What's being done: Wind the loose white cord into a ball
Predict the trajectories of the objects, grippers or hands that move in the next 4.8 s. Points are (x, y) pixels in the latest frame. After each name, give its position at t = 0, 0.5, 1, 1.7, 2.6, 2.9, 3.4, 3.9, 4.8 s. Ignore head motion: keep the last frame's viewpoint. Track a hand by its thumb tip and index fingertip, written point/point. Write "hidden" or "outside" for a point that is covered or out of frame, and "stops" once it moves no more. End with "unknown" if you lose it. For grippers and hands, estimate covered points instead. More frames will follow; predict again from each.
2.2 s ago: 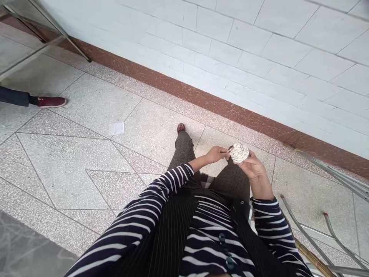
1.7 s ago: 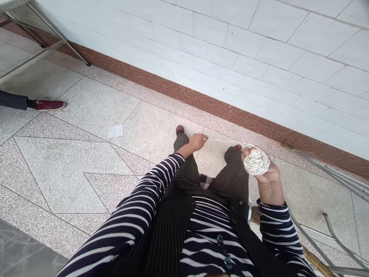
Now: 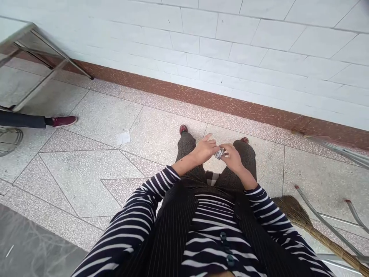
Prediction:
ball of white cord: (220, 153) (219, 158) (220, 156) (223, 157) (225, 152) (219, 167) (235, 144) (241, 136) (252, 127)
left hand: (216, 149)/(217, 151) (217, 151)/(218, 152) (219, 150)/(219, 151) (218, 141)/(222, 143) (218, 157)/(219, 159) (218, 150)/(219, 153) (220, 159)/(218, 164) (221, 149)/(220, 154) (225, 152)/(223, 157)
right hand: (220, 157)/(219, 148) (219, 161)/(219, 153) (218, 160)/(218, 152) (222, 163)/(222, 158) (225, 155)/(225, 149) (220, 169)/(219, 164) (230, 148)/(235, 143) (242, 137)/(241, 137) (250, 130)/(253, 129)

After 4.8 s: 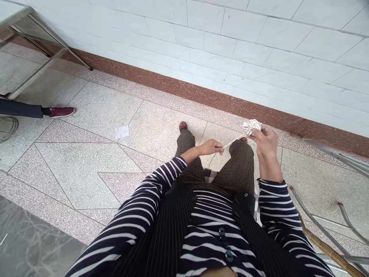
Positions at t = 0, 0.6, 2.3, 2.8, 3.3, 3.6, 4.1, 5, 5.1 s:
ball of white cord: (252, 127) (235, 153) (306, 97) (338, 109) outside outside (237, 140) (225, 161) (235, 153)
left hand: (224, 150)/(221, 155) (223, 145)/(225, 146) (214, 148)/(214, 153) unknown
right hand: (250, 130)/(253, 129) (236, 156)/(235, 150) (309, 102)/(312, 100) unknown

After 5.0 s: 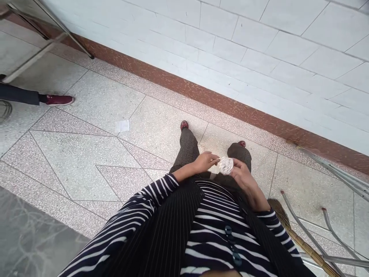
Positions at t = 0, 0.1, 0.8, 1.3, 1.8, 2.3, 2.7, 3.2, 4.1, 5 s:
ball of white cord: (225, 165) (236, 159) (247, 150) (224, 165) (241, 146) (232, 163) (249, 149) (249, 149) (312, 126) (247, 140)
left hand: (219, 161)/(217, 166) (222, 170)/(218, 175) (228, 158)/(225, 162) (224, 155)/(221, 158) (222, 160)/(218, 164) (225, 153)/(223, 155) (225, 148)/(227, 149) (223, 151)/(228, 145) (211, 150)/(211, 152) (237, 152)/(238, 151)
right hand: (227, 167)/(226, 164) (237, 159)/(235, 158) (246, 153)/(241, 150) (229, 164)/(229, 161) (241, 148)/(243, 141) (232, 165)/(230, 156) (252, 152)/(249, 145) (252, 151)/(248, 144) (310, 133)/(319, 121) (242, 148)/(250, 135)

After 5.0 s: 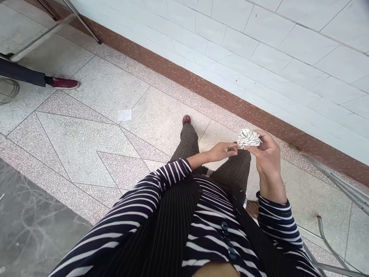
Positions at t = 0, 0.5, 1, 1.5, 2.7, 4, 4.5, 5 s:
ball of white cord: (248, 138) (239, 142) (214, 165) (231, 154) (244, 161) (254, 156) (340, 185) (261, 153)
left hand: (237, 151)/(238, 149) (231, 154)/(231, 158) (218, 158)/(217, 161) (220, 166)/(216, 170) (213, 147)/(216, 147) (228, 152)/(226, 157) (218, 134)/(218, 138) (238, 153)/(245, 143)
right hand: (243, 145)/(252, 132) (236, 148)/(245, 138) (217, 169)/(216, 161) (229, 154)/(234, 153) (244, 168)/(247, 155) (254, 160)/(255, 148) outside/(353, 174) (259, 159)/(262, 146)

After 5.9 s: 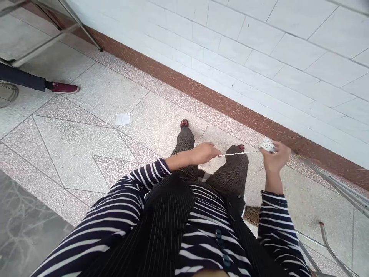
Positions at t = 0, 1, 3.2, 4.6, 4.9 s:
ball of white cord: (267, 145) (226, 167) (352, 197) (230, 155) (226, 163)
left hand: (216, 153)/(220, 158) (223, 151)/(222, 154) (210, 140)/(215, 138) (228, 144)/(234, 148) (227, 140)/(230, 143)
right hand: (259, 147)/(270, 141) (228, 172)/(229, 161) (364, 202)/(362, 176) (229, 158)/(234, 150) (226, 169)/(226, 156)

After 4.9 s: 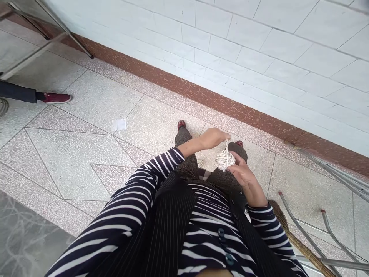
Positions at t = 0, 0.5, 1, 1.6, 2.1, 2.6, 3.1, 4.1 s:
ball of white cord: (225, 160) (246, 147) (229, 164) (219, 163) (248, 162) (244, 146) (235, 159) (232, 152)
left hand: (225, 138)/(227, 140) (221, 165)/(217, 168) (221, 149)/(222, 152) (222, 155)/(221, 157) (217, 150)/(217, 152) (217, 161)/(218, 163) (219, 153)/(220, 156) (216, 161)/(212, 163)
right hand: (225, 166)/(225, 153) (244, 148)/(250, 145) (229, 168)/(229, 157) (229, 153)/(229, 149) (249, 165)/(247, 152) (238, 146)/(247, 141) (233, 161)/(235, 150) (234, 148)/(238, 145)

